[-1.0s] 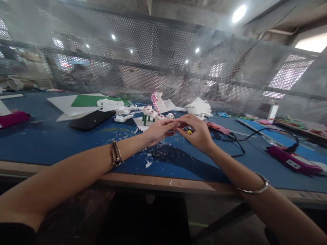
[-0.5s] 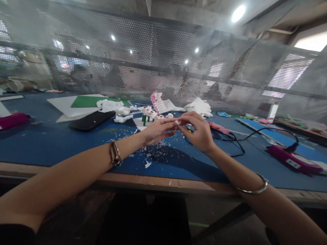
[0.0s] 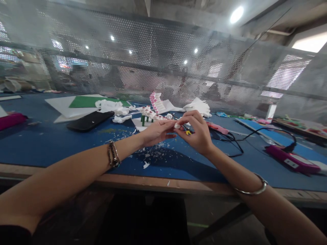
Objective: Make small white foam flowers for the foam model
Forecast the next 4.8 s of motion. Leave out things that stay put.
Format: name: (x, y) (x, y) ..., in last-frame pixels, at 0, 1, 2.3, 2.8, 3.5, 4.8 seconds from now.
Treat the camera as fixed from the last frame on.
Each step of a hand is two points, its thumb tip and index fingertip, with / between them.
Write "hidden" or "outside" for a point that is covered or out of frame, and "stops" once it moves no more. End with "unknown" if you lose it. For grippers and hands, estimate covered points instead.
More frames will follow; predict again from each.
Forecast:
small white foam flower: (177, 126) (169, 122) (168, 125) (150, 115) (163, 117) (163, 117)
white marker with pink cap: hidden hidden hidden (190, 106) (196, 115) (197, 116)
left hand: (176, 123)/(180, 127) (169, 117)/(170, 122) (169, 122)/(170, 128) (152, 112)/(152, 115) (163, 114)/(165, 115) (165, 118)/(166, 115)
right hand: (177, 127)/(178, 127) (189, 115)/(191, 130) (175, 128)/(174, 124) (184, 106)/(180, 106) (198, 112)/(196, 114) (196, 113)/(190, 114)

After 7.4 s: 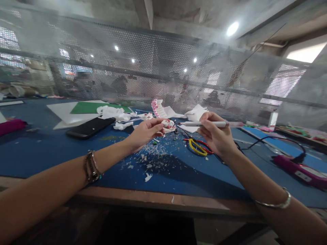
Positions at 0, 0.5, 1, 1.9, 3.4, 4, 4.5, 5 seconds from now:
small white foam flower: (165, 123) (165, 122) (165, 123) (168, 127) (167, 132) stops
white marker with pink cap: (211, 124) (212, 124) (210, 124) (211, 132) (200, 141) (201, 143) (202, 143) (204, 143)
left hand: (166, 125)/(169, 123) (167, 124)/(169, 122) (167, 125)/(169, 125) (170, 130)/(173, 128) (168, 127)/(174, 130) (167, 129)/(169, 132) (169, 129)/(170, 132) (167, 127)/(168, 133)
right hand: (200, 120)/(205, 123) (202, 119)/(204, 124) (201, 119)/(203, 126) (198, 125)/(196, 129) (181, 137)/(180, 136) (182, 139)/(179, 136) stops

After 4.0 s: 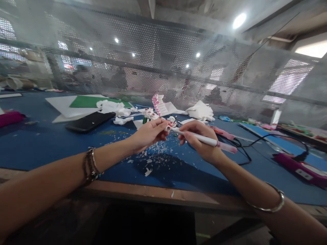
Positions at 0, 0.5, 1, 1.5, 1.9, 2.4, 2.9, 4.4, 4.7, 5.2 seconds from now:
white marker with pink cap: (203, 140) (204, 139) (206, 139) (208, 140) (207, 140) (206, 141) (205, 141) (209, 141) stops

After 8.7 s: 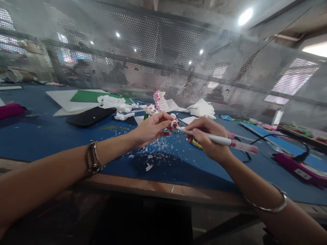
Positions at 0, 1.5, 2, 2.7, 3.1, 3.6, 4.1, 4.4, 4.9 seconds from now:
left hand: (172, 123)/(171, 122) (175, 125)/(176, 124) (175, 122)/(177, 125) (175, 123)/(177, 125) (175, 124)/(178, 124) (176, 123)/(176, 125) (176, 126)/(180, 122) (175, 128)/(179, 122) (174, 125)/(177, 120)

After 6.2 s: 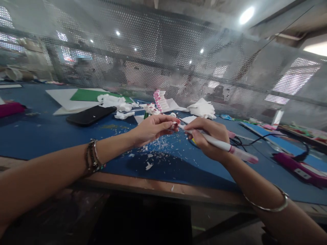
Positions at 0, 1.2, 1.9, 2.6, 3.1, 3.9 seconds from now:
small white foam flower: (174, 125) (169, 124) (169, 127) stops
white marker with pink cap: (217, 143) (214, 145) (211, 145) stops
left hand: (175, 125)/(179, 123) (169, 117)/(174, 125) (170, 121)/(171, 127) (171, 122)/(171, 130) stops
right hand: (193, 130)/(185, 133) (189, 132)/(182, 134) (187, 134)/(179, 135) (186, 135)/(178, 136) stops

